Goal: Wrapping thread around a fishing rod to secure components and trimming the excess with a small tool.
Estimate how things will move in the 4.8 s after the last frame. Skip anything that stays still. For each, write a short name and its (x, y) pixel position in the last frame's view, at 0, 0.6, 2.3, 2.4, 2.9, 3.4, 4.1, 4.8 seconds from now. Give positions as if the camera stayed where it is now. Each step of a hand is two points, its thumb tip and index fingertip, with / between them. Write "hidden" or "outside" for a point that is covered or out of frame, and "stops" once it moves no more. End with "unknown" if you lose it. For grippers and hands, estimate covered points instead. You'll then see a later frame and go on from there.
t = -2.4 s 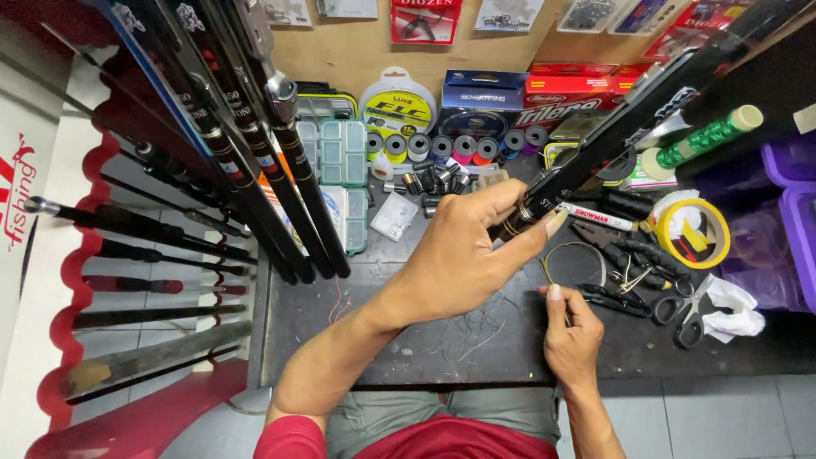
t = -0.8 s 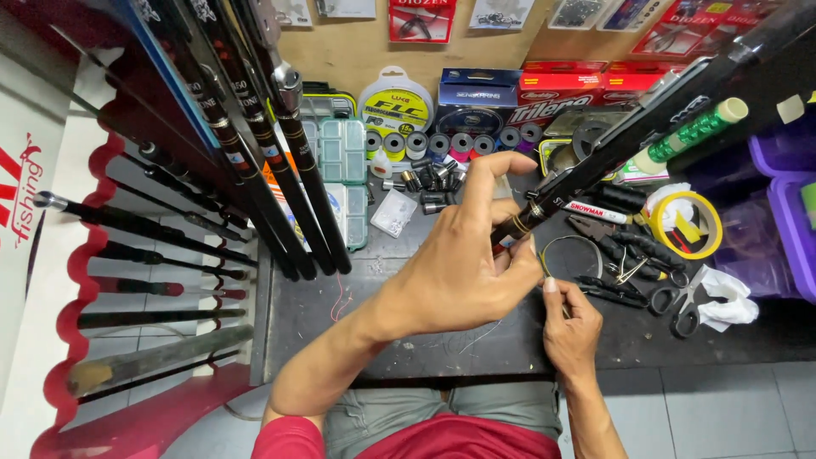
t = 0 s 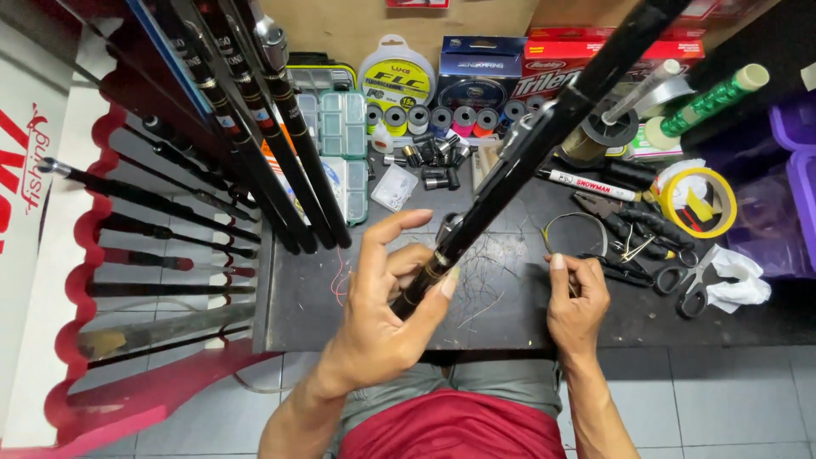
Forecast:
black fishing rod with silver reel seat: (535, 147) (473, 202) (460, 201) (466, 204) (490, 203) (507, 195) (537, 198) (551, 207)
metal nail clipper: (636, 247) (636, 247) (636, 247) (636, 247) (651, 244) (628, 241) (517, 322) (509, 332)
left hand: (453, 284)/(429, 217) (418, 340)/(401, 316) (419, 316)/(403, 298) (422, 317)/(406, 299) (439, 321)/(426, 302) (460, 311)/(451, 296) (481, 325)/(481, 323) (488, 339)/(491, 338)
right hand: (559, 259)/(548, 260) (453, 242)/(463, 247) outside (436, 452)/(429, 450) (626, 237)/(652, 238) (615, 244)/(621, 261) (516, 358)/(556, 330) (507, 359)/(547, 344)

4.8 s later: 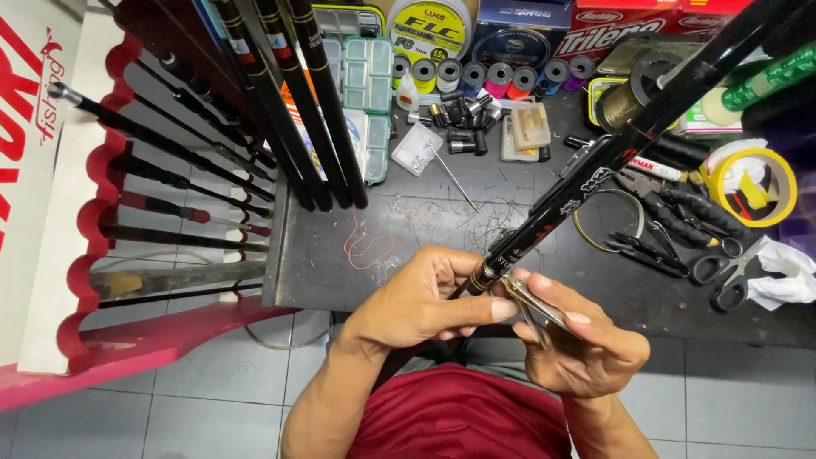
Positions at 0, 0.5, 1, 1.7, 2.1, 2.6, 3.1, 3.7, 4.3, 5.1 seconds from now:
black fishing rod with silver reel seat: (599, 168) (606, 167) (592, 165) (563, 148) (562, 147) (560, 152) (547, 163) (580, 164) (619, 171) (609, 164)
metal nail clipper: (533, 305) (535, 307) (529, 303) (542, 282) (560, 303) (687, 288) (716, 270) (633, 289) (584, 313) (548, 322)
left hand: (512, 309)/(514, 308) (513, 310)/(514, 309) (512, 310)/(514, 309) (506, 276)/(509, 276) (502, 277)/(500, 268) (492, 271)/(474, 276) (459, 299)/(457, 293) (489, 300)/(490, 286) (502, 307)/(524, 262) (505, 310)/(513, 259)
right hand: (528, 333)/(576, 320) (528, 335)/(574, 321) (526, 320)/(559, 316) (546, 288)/(527, 254) (504, 295)/(504, 300) (642, 252)/(644, 254) (683, 242)/(725, 256) (640, 293)/(636, 278) (582, 342)/(645, 306) (544, 355)/(589, 335)

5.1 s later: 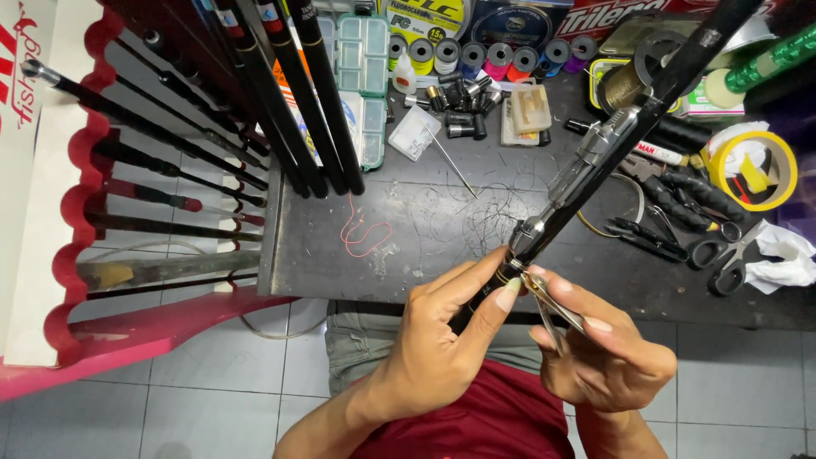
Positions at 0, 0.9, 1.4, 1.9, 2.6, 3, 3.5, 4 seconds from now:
black fishing rod with silver reel seat: (617, 143) (616, 142) (616, 143) (614, 143) (619, 158) (631, 156) (646, 159) (675, 167)
metal nail clipper: (552, 306) (551, 307) (551, 307) (550, 303) (602, 235) (604, 240) (607, 247) (611, 256)
left hand: (508, 294)/(516, 243) (507, 296)/(514, 244) (507, 294)/(514, 245) (508, 292)/(512, 243) (512, 292)/(488, 271) (516, 305)/(522, 288) (517, 317)/(510, 304) (519, 323)/(536, 312)
right hand: (545, 340)/(591, 319) (544, 340)/(592, 319) (544, 339)/(595, 324) (547, 332)/(597, 320) (585, 237)/(607, 222) (607, 246)/(593, 221) (596, 214)/(602, 176) (549, 294)/(518, 253)

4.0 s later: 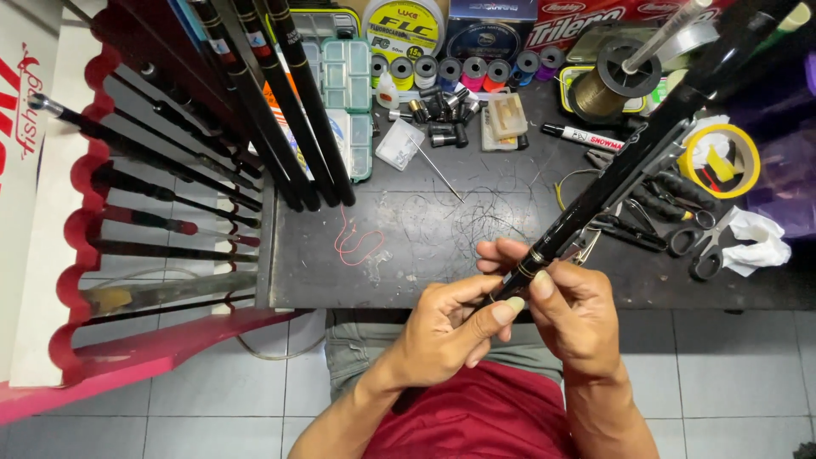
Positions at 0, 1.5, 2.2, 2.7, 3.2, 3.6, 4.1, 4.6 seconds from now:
black fishing rod with silver reel seat: (637, 156) (662, 154) (666, 148) (677, 150) (686, 155) (687, 155) (611, 209) (494, 273)
left hand: (509, 310)/(524, 300) (516, 290)/(508, 257) (507, 280)/(513, 260) (499, 275)/(515, 263) (496, 275)/(517, 266) (492, 274)/(511, 268) (458, 304)/(455, 283) (407, 352)/(402, 337)
right hand: (534, 281)/(504, 246) (546, 272)/(515, 238) (546, 265)/(515, 235) (545, 263)/(514, 234) (542, 265)/(514, 234) (541, 266)/(509, 239) (575, 293)/(537, 257) (584, 227)/(567, 198)

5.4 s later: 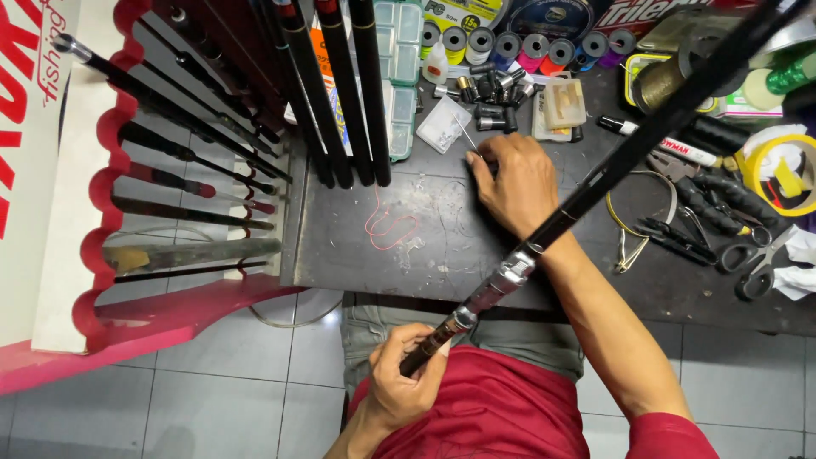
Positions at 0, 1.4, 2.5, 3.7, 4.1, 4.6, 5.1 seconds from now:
black fishing rod with silver reel seat: (513, 272) (562, 260) (597, 242) (590, 245) (572, 240) (558, 229) (575, 227)
thin metal needle tool: (474, 145) (488, 157) (627, 388) (594, 324) (506, 181) (487, 159) (490, 164)
left hand: (446, 346)/(433, 334) (468, 344)/(457, 332) (499, 393)/(484, 366) (490, 389)/(476, 362) (478, 371)/(465, 350) (468, 357)/(455, 336) (475, 359)/(464, 336)
right hand: (471, 156)/(488, 162) (474, 152)/(480, 163) (647, 403)/(656, 398) (611, 330)/(617, 338) (518, 185)/(516, 191) (475, 151)/(479, 157) (496, 164)/(495, 171)

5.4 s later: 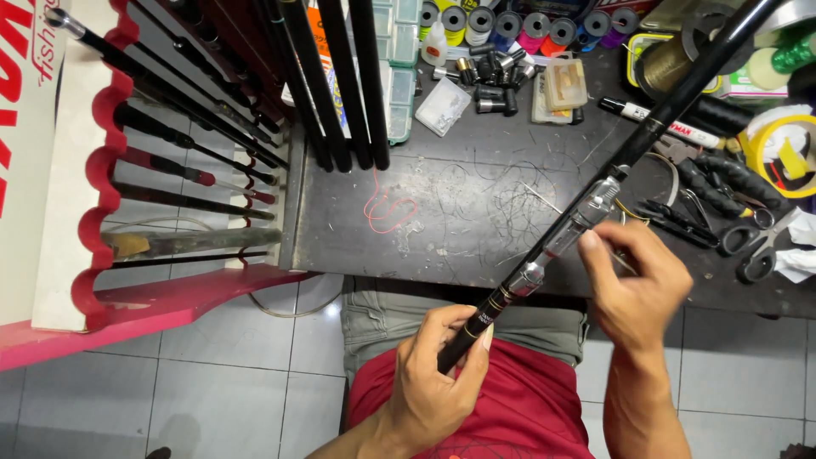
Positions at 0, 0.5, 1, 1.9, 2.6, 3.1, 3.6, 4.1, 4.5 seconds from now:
black fishing rod with silver reel seat: (597, 200) (620, 204) (620, 204) (593, 202) (592, 200) (600, 200) (604, 192) (614, 199) (612, 198)
thin metal needle tool: (571, 221) (584, 337) (584, 332) (566, 166) (474, 131) (476, 129) (583, 240) (577, 335) (573, 330)
left hand: (487, 336)/(474, 314) (508, 345)/(491, 320) (508, 344)/(491, 319) (485, 332)/(472, 307) (482, 324)/(469, 304) (490, 330)/(479, 310) (496, 340)/(484, 311) (505, 345)/(489, 319) (505, 341)/(489, 316)
right hand: (590, 230)/(588, 240) (611, 353)/(618, 351) (607, 342)/(613, 342) (577, 175)/(579, 176) (481, 131)/(483, 141) (482, 129)/(486, 138) (604, 248)/(603, 256) (609, 354)/(617, 350) (601, 345)/(611, 345)

